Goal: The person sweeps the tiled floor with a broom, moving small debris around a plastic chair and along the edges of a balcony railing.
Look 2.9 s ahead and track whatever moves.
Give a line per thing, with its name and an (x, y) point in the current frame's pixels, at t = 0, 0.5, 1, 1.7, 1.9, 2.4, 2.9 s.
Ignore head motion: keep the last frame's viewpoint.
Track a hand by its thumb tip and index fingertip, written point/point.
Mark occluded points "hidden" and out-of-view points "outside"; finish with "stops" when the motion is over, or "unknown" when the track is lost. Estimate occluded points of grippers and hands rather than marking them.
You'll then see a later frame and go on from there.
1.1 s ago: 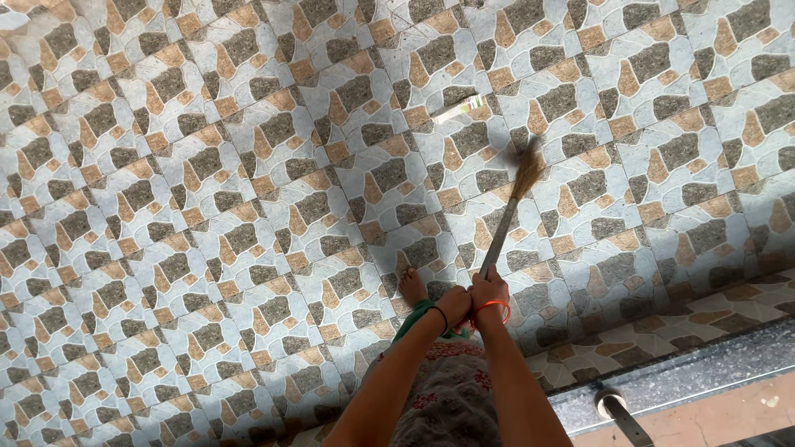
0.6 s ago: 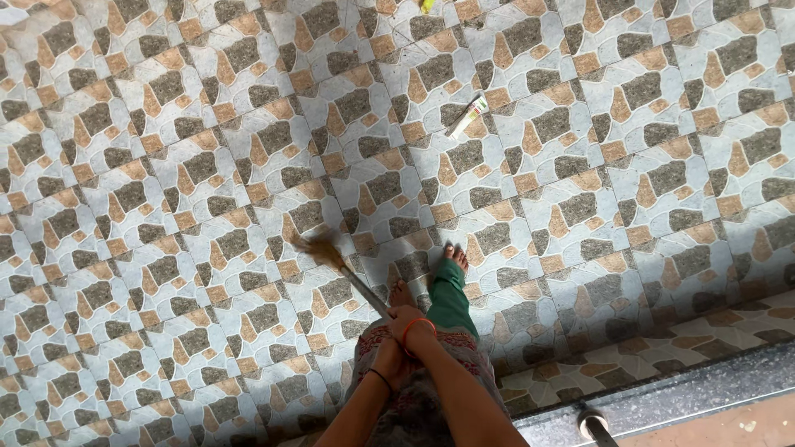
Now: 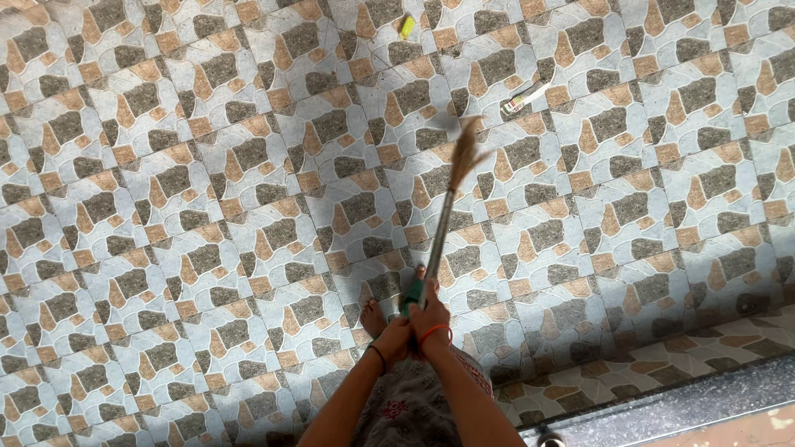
grass broom with grey handle: (447, 209) (433, 216) (354, 192) (448, 169) (288, 182) (376, 161) (255, 183)
left hand: (416, 323)/(424, 329) (452, 340)/(453, 340) (396, 300)/(406, 300) (388, 261)/(390, 272) (334, 286)/(345, 291) (382, 263)/(386, 266) (315, 262)/(324, 262)
right hand: (414, 307)/(431, 281) (445, 299)/(453, 284) (388, 287)/(387, 266) (394, 240)/(417, 229) (321, 268)/(329, 243) (378, 232)/(387, 224) (296, 247)/(298, 226)

